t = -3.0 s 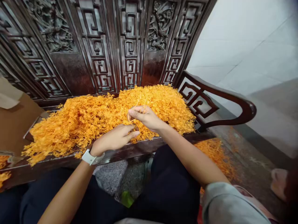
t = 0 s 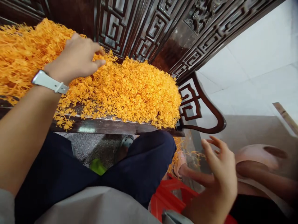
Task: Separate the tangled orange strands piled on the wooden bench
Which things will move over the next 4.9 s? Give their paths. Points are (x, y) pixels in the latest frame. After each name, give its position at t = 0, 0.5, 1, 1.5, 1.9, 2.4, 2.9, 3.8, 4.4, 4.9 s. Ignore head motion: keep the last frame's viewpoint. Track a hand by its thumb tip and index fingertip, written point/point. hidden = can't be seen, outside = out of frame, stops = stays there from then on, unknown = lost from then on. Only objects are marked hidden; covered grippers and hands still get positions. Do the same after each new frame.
branched orange sprig with florets: hidden hidden (119, 77) (156, 76) (183, 67) (130, 83) (130, 92) (121, 84) (117, 86) (114, 88)
left hand: (106, 64)/(103, 58) (97, 73)/(96, 71) (108, 73)/(103, 59) (109, 79)/(100, 52) (109, 74)/(108, 69) (125, 83)/(116, 90) (106, 89)/(107, 93) (110, 74)/(106, 85) unknown
right hand: (201, 140)/(204, 136) (106, 82)/(114, 78) (118, 65)/(120, 73) (168, 57)/(163, 69) (211, 52)/(186, 58) (138, 74)/(137, 80) (142, 86)/(144, 94) (173, 73)/(174, 61) (142, 113)/(144, 114) (196, 87)/(188, 88)

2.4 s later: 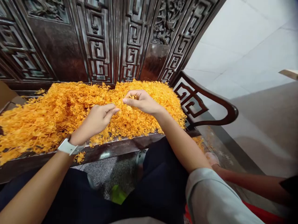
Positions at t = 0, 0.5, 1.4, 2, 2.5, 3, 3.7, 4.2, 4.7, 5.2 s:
branched orange sprig with florets: (121, 109) (124, 114) (115, 110) (112, 114) (109, 117) (171, 89) (126, 81) (142, 96) (144, 78) (145, 71)
left hand: (117, 109)/(112, 116) (104, 118)/(107, 120) (104, 107)/(103, 115) unknown
right hand: (122, 103)/(125, 104) (131, 108)/(137, 112) (155, 87)/(153, 78) (132, 135)/(136, 133) (181, 91)/(173, 95) (184, 83)/(178, 77) (205, 71)/(178, 73) (151, 99)/(148, 96) (149, 101)/(151, 105) (166, 95)/(167, 99)

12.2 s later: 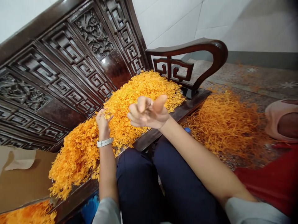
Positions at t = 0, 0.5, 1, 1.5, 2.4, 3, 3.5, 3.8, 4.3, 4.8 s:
branched orange sprig with florets: (105, 112) (101, 104) (98, 109) (78, 115) (105, 109) (85, 110) (90, 105) (92, 103) (87, 106) (93, 109)
left hand: (106, 110)/(108, 110) (102, 98)/(109, 102) (100, 103)/(100, 107) (88, 111)/(83, 112) (97, 106)/(101, 111) (75, 108)/(84, 112) (86, 103)/(91, 107) (88, 102)/(92, 106) (80, 105)/(81, 109) (93, 103)/(94, 106)
right hand: (163, 98)/(143, 112) (111, 106)/(117, 103) (99, 118)/(109, 119) (99, 136)/(104, 138) (103, 105)/(109, 106) (104, 162)/(108, 161) (99, 109)/(105, 111) (93, 132)/(99, 133) (101, 104)/(101, 111) (97, 118)/(102, 122)

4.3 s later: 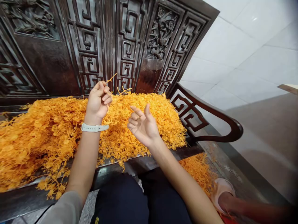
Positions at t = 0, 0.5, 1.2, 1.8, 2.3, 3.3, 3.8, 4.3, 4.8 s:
branched orange sprig with florets: (115, 88) (128, 100) (120, 88) (123, 90) (120, 90) (127, 85) (130, 92) (107, 85) (125, 88)
left hand: (107, 79)/(104, 86) (132, 92)/(129, 96) (111, 79)/(111, 84) (118, 90)/(118, 89) (115, 87)/(113, 88) (125, 85)/(124, 84) (122, 89)/(122, 88) (100, 89)/(95, 83) (119, 95)/(118, 88)
right hand: (145, 104)/(132, 108) (127, 116)/(128, 124) (130, 113)/(126, 114) (128, 119)/(131, 126) (116, 138)/(118, 146) (135, 113)/(137, 102) (133, 125)/(133, 131) (143, 110)/(148, 98) (121, 123)/(123, 113)

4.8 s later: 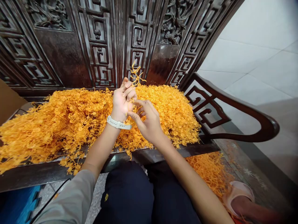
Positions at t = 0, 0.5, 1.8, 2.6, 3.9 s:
branched orange sprig with florets: (135, 78) (131, 80) (121, 84) (105, 76) (110, 73)
left hand: (128, 85)/(128, 77) (124, 87)/(122, 79) (117, 86)/(112, 80) (103, 84)/(97, 80) (108, 79)/(102, 72)
right hand: (129, 113)/(131, 103) (129, 114)/(129, 116) (133, 115)/(131, 115) (137, 111)/(156, 90) (142, 105)/(136, 107)

